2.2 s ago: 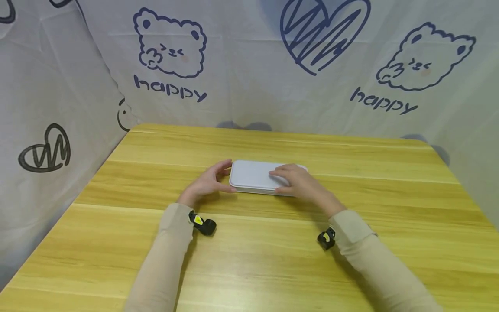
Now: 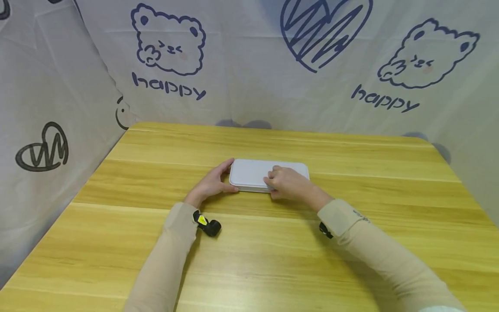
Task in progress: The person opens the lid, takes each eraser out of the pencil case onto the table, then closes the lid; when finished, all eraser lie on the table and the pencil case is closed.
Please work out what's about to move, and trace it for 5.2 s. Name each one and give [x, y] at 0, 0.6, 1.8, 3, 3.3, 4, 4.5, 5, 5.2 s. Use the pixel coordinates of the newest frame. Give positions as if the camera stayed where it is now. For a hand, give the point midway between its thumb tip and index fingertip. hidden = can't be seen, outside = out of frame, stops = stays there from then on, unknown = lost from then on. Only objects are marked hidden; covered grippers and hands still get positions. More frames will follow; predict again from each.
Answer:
white pencil case lid: [268, 173] [269, 173] [269, 170] [268, 157] [269, 156] [269, 149] [270, 145] stops
right hand: [266, 186] [267, 185] [267, 179] [270, 161] [271, 155] [273, 145] [275, 147] [276, 151] [276, 152]

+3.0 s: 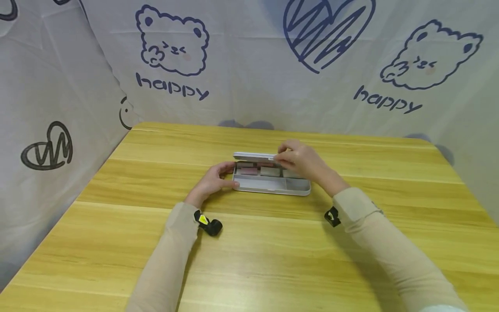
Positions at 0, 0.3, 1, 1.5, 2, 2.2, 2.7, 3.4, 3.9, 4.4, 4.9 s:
white pencil case lid: [271, 157] [271, 156] [271, 149] stops
right hand: [273, 161] [273, 155] [275, 146] [277, 148] [278, 151] [278, 152] [281, 152] [290, 162] [295, 171] stops

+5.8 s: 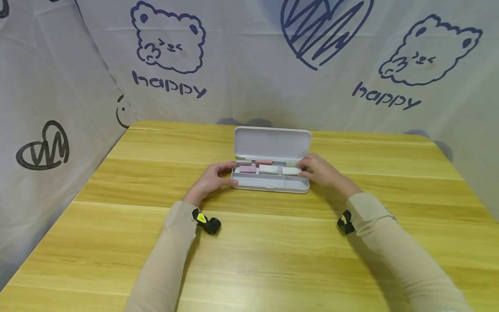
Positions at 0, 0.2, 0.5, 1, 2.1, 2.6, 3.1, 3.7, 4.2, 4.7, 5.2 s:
white eraser: [292, 171] [292, 171] [294, 170] [296, 170] [309, 165] [319, 166] [319, 168] stops
right hand: [294, 171] [294, 171] [296, 170] [299, 168] [311, 160] [320, 162] [321, 165] [321, 169] [321, 167] [315, 159] [301, 157]

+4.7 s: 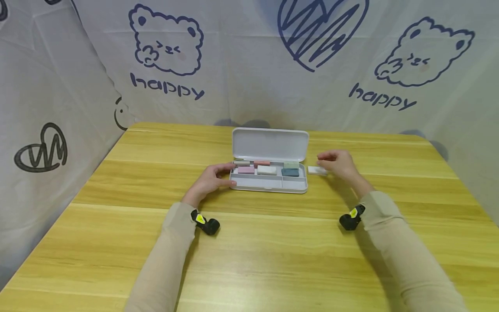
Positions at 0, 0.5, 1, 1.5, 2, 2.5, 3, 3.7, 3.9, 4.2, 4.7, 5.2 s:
pale green eraser: [292, 165] [292, 165] [292, 165] [292, 165] [291, 165] [291, 166] [294, 165] [301, 164] [306, 166] [317, 168] [331, 166] [338, 169]
right hand: [313, 160] [299, 158] [290, 160] [290, 165] [290, 164] [291, 165] [294, 162] [303, 163] [307, 165] [318, 165] [327, 166] [336, 168]

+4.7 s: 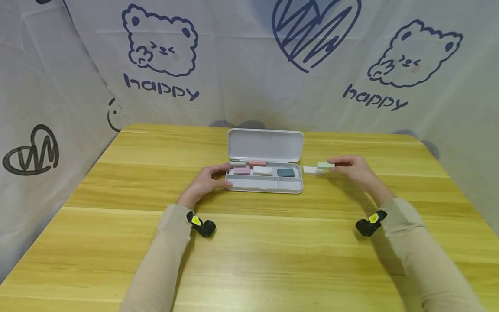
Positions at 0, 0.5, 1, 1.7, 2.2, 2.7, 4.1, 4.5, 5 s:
right hand: [322, 166] [331, 167] [329, 170] [329, 166] [314, 162] [295, 163] [286, 170] stops

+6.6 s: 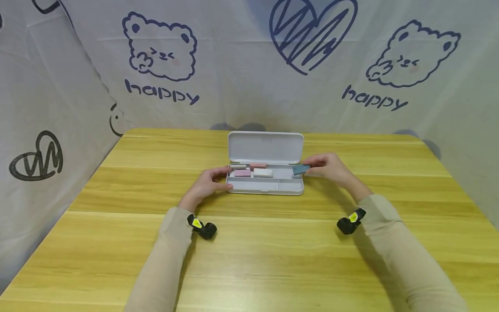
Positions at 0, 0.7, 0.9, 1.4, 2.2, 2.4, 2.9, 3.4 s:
blue eraser: [301, 169] [324, 165] [334, 164] [348, 165] [349, 173] stops
right hand: [301, 167] [323, 164] [331, 162] [345, 163] [346, 172] [346, 172] [346, 169] [337, 163]

